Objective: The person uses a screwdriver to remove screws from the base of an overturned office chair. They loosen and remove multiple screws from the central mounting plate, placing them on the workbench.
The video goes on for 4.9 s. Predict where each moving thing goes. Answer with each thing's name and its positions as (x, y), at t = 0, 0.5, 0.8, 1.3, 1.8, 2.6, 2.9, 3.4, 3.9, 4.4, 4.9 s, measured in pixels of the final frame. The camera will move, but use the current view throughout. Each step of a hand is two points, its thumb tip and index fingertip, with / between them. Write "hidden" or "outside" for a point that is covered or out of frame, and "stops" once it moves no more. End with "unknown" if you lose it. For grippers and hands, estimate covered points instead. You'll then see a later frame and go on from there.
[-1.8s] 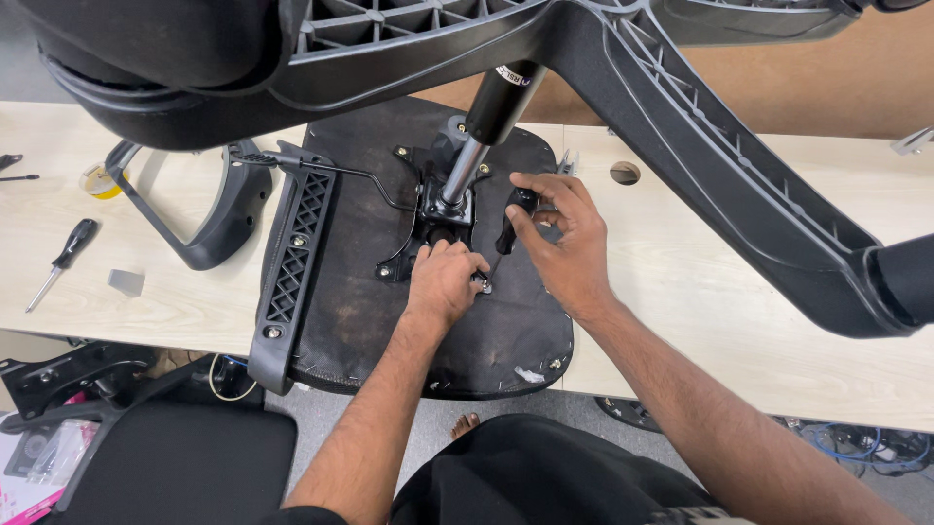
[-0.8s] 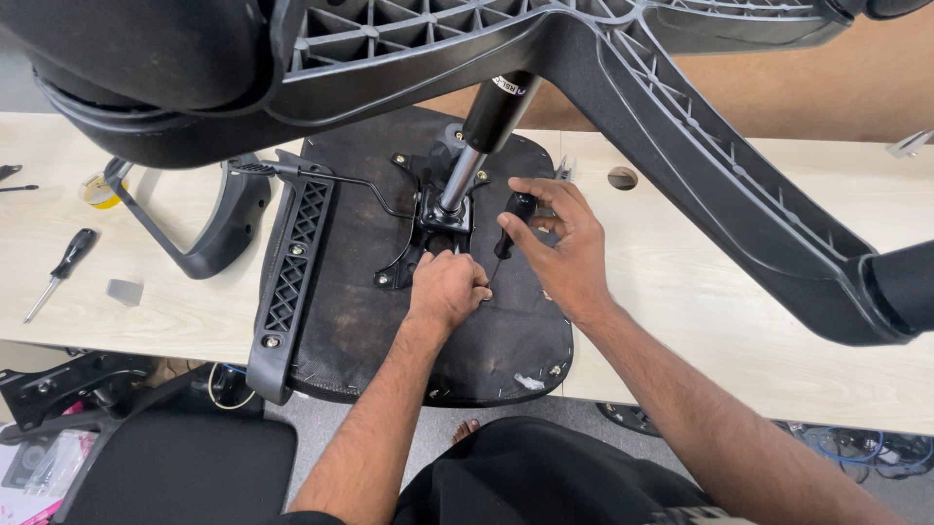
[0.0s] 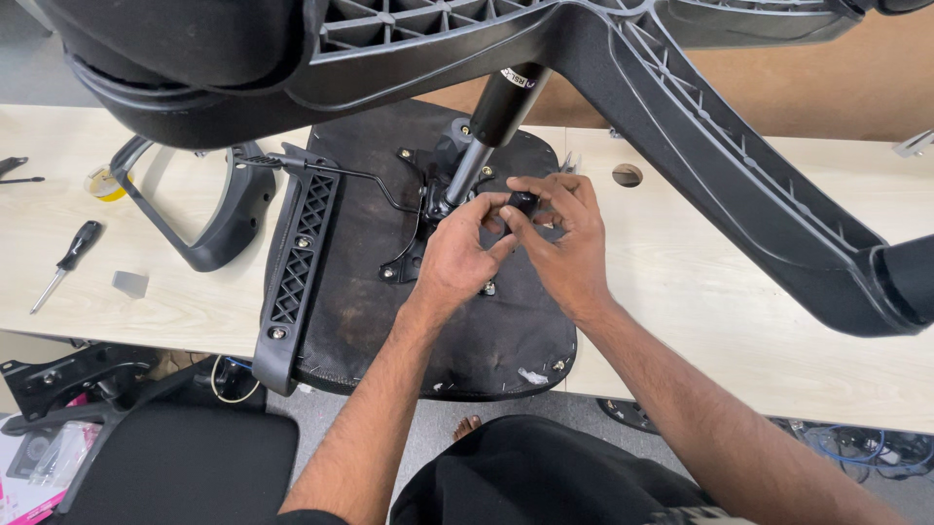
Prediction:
black-handled screwdriver: (514, 216) (512, 213) (511, 216) (511, 220) (514, 219) (520, 212) (456, 194) (451, 266) (467, 262) stops
small metal screw: (489, 289) (487, 290) (486, 291) (488, 293) (487, 290) (487, 289) (484, 287) (482, 284) (482, 281) (479, 281) (504, 270)
left hand: (517, 242)/(509, 204) (516, 233)/(504, 198) (517, 240)/(508, 196) (517, 241)/(502, 205) (515, 246)/(502, 216) (512, 242)/(504, 214) (458, 223)/(457, 209) (460, 279)/(450, 267) (476, 281)/(451, 274) stops
right hand: (508, 215)/(513, 184) (510, 217)/(520, 178) (513, 220)/(513, 181) (509, 223)/(508, 189) (502, 226)/(509, 193) (513, 222)/(527, 177) (518, 243)/(513, 222) (486, 286)/(503, 292) (480, 290)/(487, 276) (484, 287)/(484, 278) (509, 272)/(508, 263)

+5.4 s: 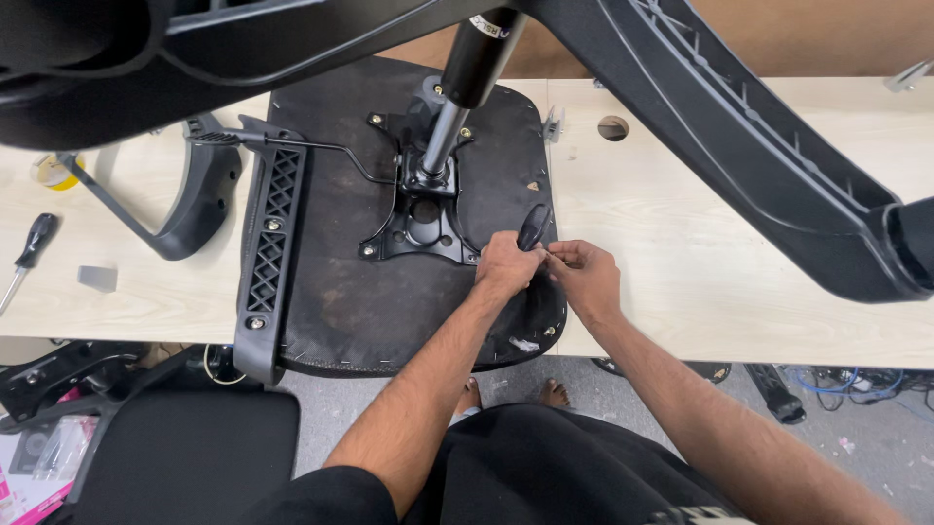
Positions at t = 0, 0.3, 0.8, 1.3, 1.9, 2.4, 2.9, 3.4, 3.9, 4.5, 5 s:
black-handled screwdriver: (530, 233) (531, 241) (523, 243) (512, 254) (564, 218) (578, 196) (590, 188) (592, 188) (599, 186) (600, 187) (585, 188)
small metal screw: (546, 252) (548, 259) (573, 255) (594, 265) stops
left hand: (543, 250)/(535, 259) (544, 256)/(536, 270) (532, 258)/(530, 273) (528, 265)/(519, 278) (558, 246)/(560, 223) (575, 223)/(573, 195) (584, 217)/(579, 196) (589, 213)/(583, 195) (597, 217)/(582, 200) (592, 222)/(582, 201) (587, 225)/(574, 207)
right hand: (545, 255)/(549, 254) (548, 270)/(550, 264) (570, 265)/(579, 264) (576, 282)/(587, 272) (567, 219)/(581, 202) (581, 203)/(604, 158) (601, 195)/(617, 152) (605, 196)/(618, 153) (587, 187)/(618, 159) (596, 189)/(618, 158) (575, 182)/(591, 160)

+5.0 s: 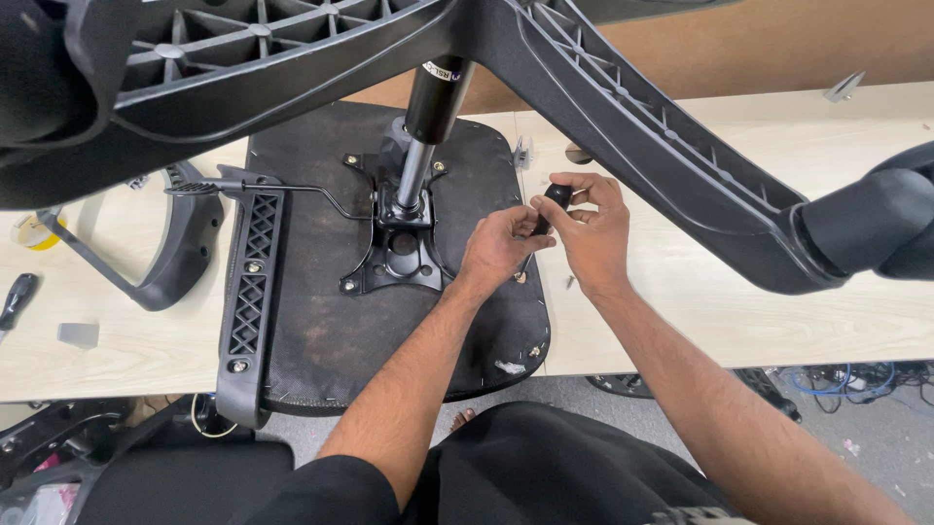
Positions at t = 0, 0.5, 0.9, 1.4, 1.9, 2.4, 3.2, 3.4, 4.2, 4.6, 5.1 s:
black-handled screwdriver: (550, 209) (547, 206) (556, 215) (558, 223) (547, 223) (536, 217) (532, 220) (534, 217) stops
left hand: (556, 243)/(544, 226) (547, 233)/(540, 208) (555, 245)/(543, 223) (554, 243)/(544, 223) (549, 241)/(544, 218) (532, 242)/(528, 212) (532, 232)/(533, 224) (533, 240)/(526, 217) (537, 234)/(534, 206) (535, 235)/(534, 216) (537, 235)/(533, 220)
right hand: (538, 204)/(552, 183) (549, 204)/(552, 171) (549, 212)/(560, 188) (548, 224)/(559, 194) (554, 224)/(546, 192) (528, 222)/(538, 188) (523, 228)/(527, 186) (519, 214)/(528, 186) (531, 216)/(530, 188) (535, 204)/(536, 176) (539, 205)/(538, 178)

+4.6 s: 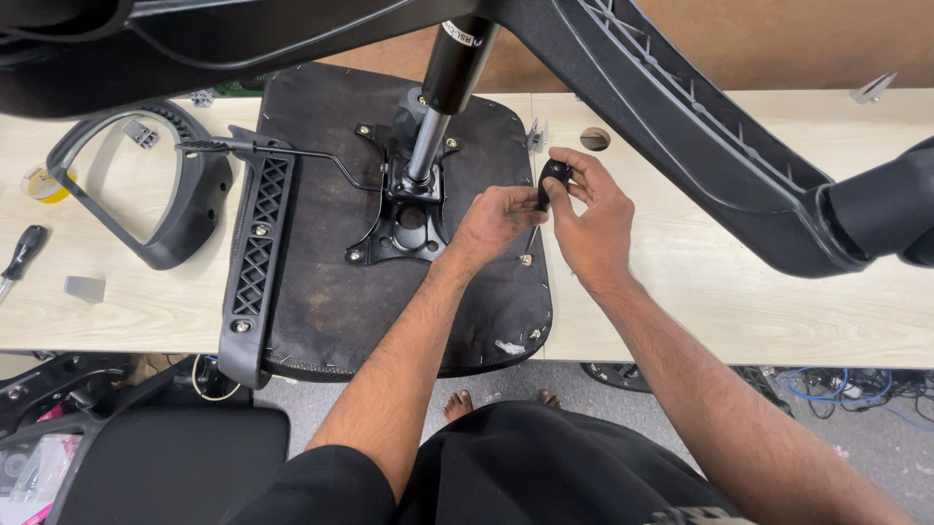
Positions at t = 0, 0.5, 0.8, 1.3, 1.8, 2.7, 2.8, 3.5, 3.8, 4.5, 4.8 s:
left hand: (546, 217)/(546, 198) (548, 217)/(545, 203) (550, 220)/(545, 203) (549, 225)/(543, 206) (552, 225)/(546, 209) (554, 222)/(554, 199) (553, 219)/(552, 196) (559, 225)/(547, 199) (558, 218)/(557, 184) (556, 213)/(545, 190) (562, 219)/(552, 179)
right hand: (549, 183)/(553, 154) (553, 185)/(555, 157) (553, 189)/(553, 160) (560, 195)/(558, 166) (547, 191)/(556, 172) (554, 194)/(559, 165) (551, 194)/(557, 163) (549, 195)/(549, 174) (555, 197)/(561, 168) stops

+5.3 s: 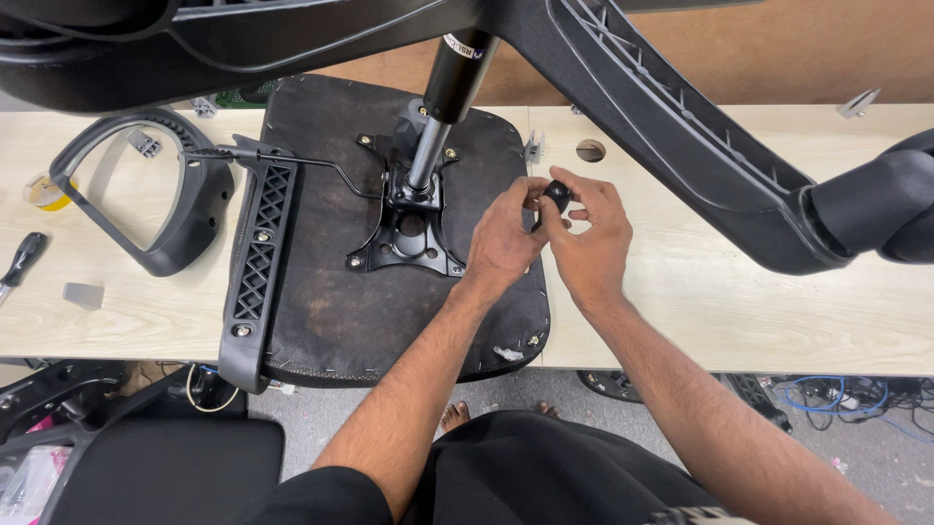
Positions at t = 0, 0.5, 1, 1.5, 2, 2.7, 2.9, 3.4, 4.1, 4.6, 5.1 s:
black-handled screwdriver: (553, 200) (555, 196) (554, 196) (560, 198) (561, 198) (567, 198) stops
left hand: (559, 221)/(546, 187) (556, 217)/(548, 182) (549, 217)/(546, 198) (562, 227)/(549, 207) (564, 228)/(546, 211) (564, 224)/(548, 212) (568, 229)/(550, 213) (569, 227)/(551, 211) (566, 231)/(551, 220) (524, 270)/(522, 261) (525, 268)/(522, 264)
right hand: (547, 205)/(555, 173) (543, 204)/(564, 171) (556, 198)/(561, 160) (563, 198)/(559, 162) (566, 200)/(559, 164) (552, 201)/(563, 171) (556, 201)/(566, 163) (557, 200)/(569, 161) (561, 200)/(578, 159) (562, 199)/(580, 155) (562, 191)/(577, 157)

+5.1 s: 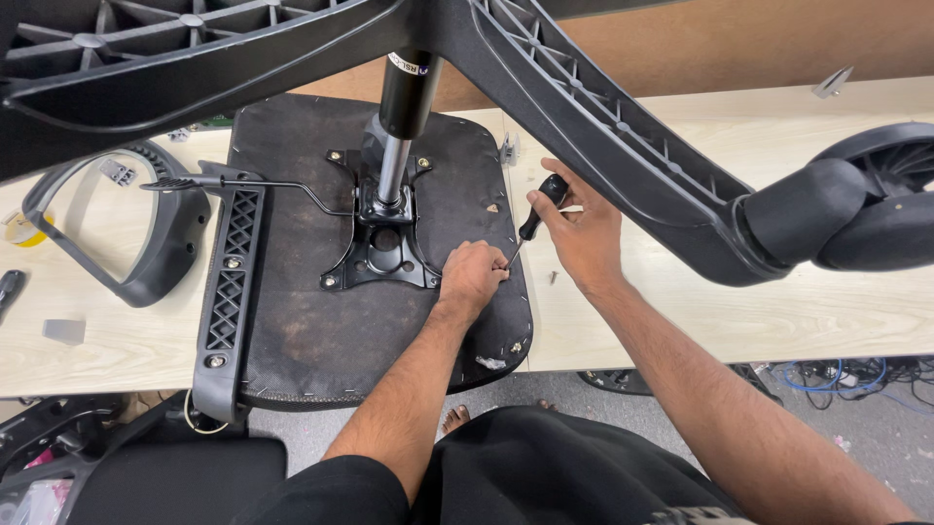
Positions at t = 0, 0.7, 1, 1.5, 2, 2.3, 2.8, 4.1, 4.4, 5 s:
black-handled screwdriver: (541, 206) (529, 203) (519, 205) (519, 205) (520, 201) (521, 195) (516, 191) (516, 198) (518, 200) (528, 200)
left hand: (505, 275)/(502, 270) (508, 270)/(500, 268) (505, 274)/(498, 274) (510, 274)/(510, 265) (505, 236)/(511, 194) (518, 216)/(515, 190) (520, 211)/(513, 181) (515, 220)/(517, 203) (517, 222)/(516, 205) (524, 234)/(524, 217)
right hand: (530, 198)/(544, 162) (524, 203)/(534, 164) (505, 206)/(521, 168) (520, 205)/(518, 162) (516, 196)/(515, 151) (512, 189)/(517, 149) (515, 188)/(517, 159) (515, 199)/(520, 166) (511, 203)/(519, 168) (525, 202)/(534, 166)

